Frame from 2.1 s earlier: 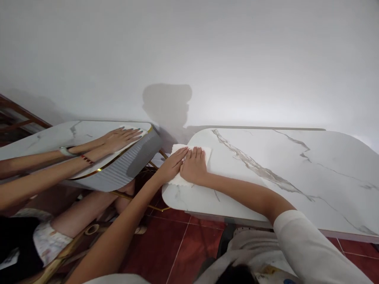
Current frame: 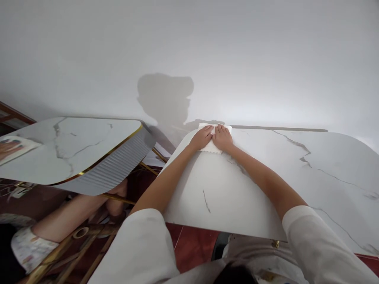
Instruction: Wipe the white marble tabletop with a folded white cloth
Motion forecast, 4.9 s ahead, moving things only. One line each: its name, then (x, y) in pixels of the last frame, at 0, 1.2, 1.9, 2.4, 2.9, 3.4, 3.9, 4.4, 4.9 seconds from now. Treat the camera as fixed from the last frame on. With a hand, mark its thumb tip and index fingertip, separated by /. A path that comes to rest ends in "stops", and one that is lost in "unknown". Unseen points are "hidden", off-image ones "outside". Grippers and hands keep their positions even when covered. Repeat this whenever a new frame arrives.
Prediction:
folded white cloth: (214, 139) (210, 188) (224, 136) (225, 133) (217, 162) (221, 201) (236, 177) (235, 138) (236, 132)
left hand: (211, 134)/(215, 127) (209, 180)/(214, 164) (221, 131)/(225, 125) (223, 128)/(226, 125) (214, 156)/(218, 146) (220, 193)/(222, 175) (233, 170)/(235, 158) (234, 134)/(237, 128) (233, 127)/(237, 126)
right hand: (214, 134)/(216, 126) (212, 185)/(213, 168) (225, 131)/(223, 127) (225, 129)/(225, 124) (217, 158)/(219, 146) (224, 199)/(224, 178) (239, 173)/(236, 158) (238, 135)/(235, 127) (237, 127)/(235, 126)

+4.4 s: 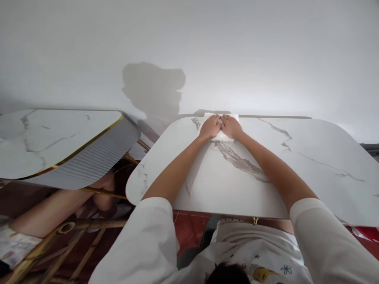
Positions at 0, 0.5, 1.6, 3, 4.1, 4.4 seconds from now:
folded white cloth: (221, 127) (221, 121) (210, 183) (237, 121) (240, 160) (238, 167)
left hand: (219, 123)/(223, 118) (219, 116)/(223, 116) (206, 176)/(211, 160) (234, 114)/(237, 114) (236, 154)/(237, 146) (233, 160)/(234, 149)
right hand: (222, 124)/(221, 117) (222, 116)/(221, 115) (210, 180)/(210, 161) (239, 115)/(236, 113) (241, 156)/(237, 144) (239, 163)/(234, 150)

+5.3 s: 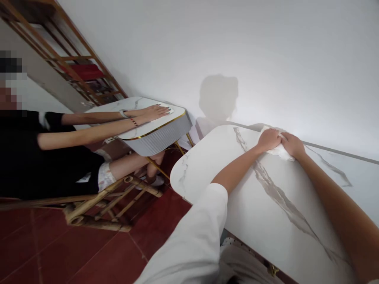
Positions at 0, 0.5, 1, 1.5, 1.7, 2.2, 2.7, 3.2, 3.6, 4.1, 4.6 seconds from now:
folded white cloth: (280, 144) (279, 143) (274, 159) (263, 217) (281, 231) (288, 170) (285, 145) (286, 148) (283, 169) (288, 223) (302, 193)
left hand: (277, 136)/(278, 136) (277, 137)/(279, 136) (274, 152)/(276, 143) (263, 206)/(265, 185) (282, 219)/(282, 195) (287, 163)/(291, 158) (285, 138)/(288, 141) (286, 141)/(290, 140) (285, 162)/(289, 155) (292, 219)/(292, 195) (306, 187)/(308, 174)
right hand: (281, 138)/(278, 133) (282, 139)/(280, 134) (278, 155)/(279, 146) (270, 214)/(271, 191) (289, 225)/(286, 199) (292, 167)/(289, 154) (290, 140)/(287, 139) (292, 143)/(290, 137) (290, 166)/(290, 154) (298, 223)/(293, 196) (311, 191)/(306, 173)

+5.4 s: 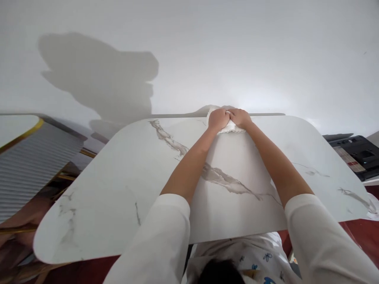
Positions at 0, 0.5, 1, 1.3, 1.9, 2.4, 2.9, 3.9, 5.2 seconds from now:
folded white cloth: (228, 120) (226, 130) (233, 181) (252, 204) (249, 142) (242, 119) (243, 126) (278, 194) (250, 122)
left hand: (225, 114)/(227, 118) (224, 123)/(227, 121) (233, 173)/(232, 154) (251, 193)/(249, 169) (248, 136)/(250, 128) (243, 114)/(246, 117) (245, 122)/(249, 118) (284, 187)/(279, 166) (253, 117)/(253, 117)
right hand: (229, 114)/(227, 116) (230, 124)/(227, 116) (236, 175)/(228, 158) (257, 197)/(245, 174) (253, 137)/(247, 127) (248, 114)/(244, 117) (249, 121)/(245, 115) (284, 183)/(275, 164) unknown

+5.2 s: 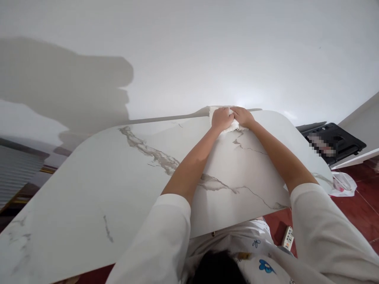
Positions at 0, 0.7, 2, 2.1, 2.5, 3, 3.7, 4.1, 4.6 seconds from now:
folded white cloth: (229, 119) (235, 162) (244, 120) (242, 119) (242, 118) (246, 134) (288, 185) (276, 154) (255, 121)
left hand: (230, 114)/(231, 114) (237, 160)/(234, 145) (245, 113)/(245, 111) (244, 111)/(244, 112) (245, 111)/(243, 113) (250, 130)/(244, 120) (294, 178)/(281, 159) (281, 148)/(275, 136) (259, 115)/(256, 109)

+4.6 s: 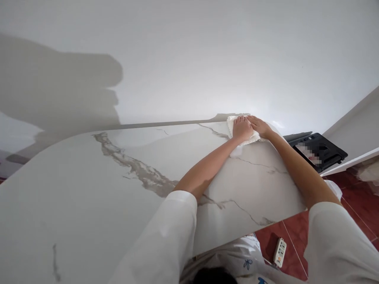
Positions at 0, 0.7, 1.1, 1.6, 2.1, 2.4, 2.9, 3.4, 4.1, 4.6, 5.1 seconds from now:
folded white cloth: (245, 130) (245, 130) (254, 156) (285, 195) (273, 155) (260, 137) (252, 124) (268, 133) (294, 173) (241, 211) outside
left hand: (249, 124)/(246, 118) (249, 125)/(248, 120) (260, 152)/(255, 140) (293, 192)/(280, 169) (279, 151)/(273, 137) (265, 131)/(261, 122) (256, 119)/(254, 117) (274, 129)/(271, 121) (301, 170)/(295, 155) (245, 208)/(245, 183) (48, 274)/(61, 234)
right hand: (248, 123)/(243, 118) (249, 123)/(245, 118) (260, 149)/(254, 138) (290, 186)/(279, 167) (279, 148)/(270, 138) (265, 129)/(258, 123) (257, 119)/(251, 115) (274, 128)/(269, 121) (300, 168)/(292, 153) (246, 205)/(240, 179) (64, 264)/(69, 222)

